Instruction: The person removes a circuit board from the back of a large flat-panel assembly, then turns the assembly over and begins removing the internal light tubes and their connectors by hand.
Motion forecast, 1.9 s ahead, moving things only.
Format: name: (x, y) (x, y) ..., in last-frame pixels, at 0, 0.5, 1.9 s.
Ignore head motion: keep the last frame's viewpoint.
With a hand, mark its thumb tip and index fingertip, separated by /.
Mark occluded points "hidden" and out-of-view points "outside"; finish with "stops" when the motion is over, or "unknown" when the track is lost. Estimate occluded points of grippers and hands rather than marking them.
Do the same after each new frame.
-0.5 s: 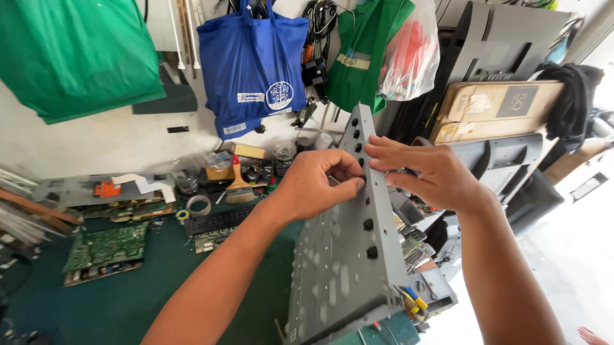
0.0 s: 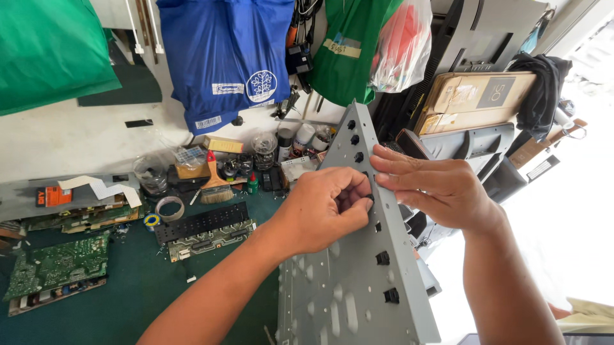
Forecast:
large grey metal flat-panel backlight assembly with light tubes: (345, 257) (355, 263) (120, 342)
left hand: (371, 208)/(370, 202) (365, 203)/(365, 197) outside
right hand: (392, 206)/(382, 192) (391, 199)/(380, 184) (298, 303)/(280, 309)

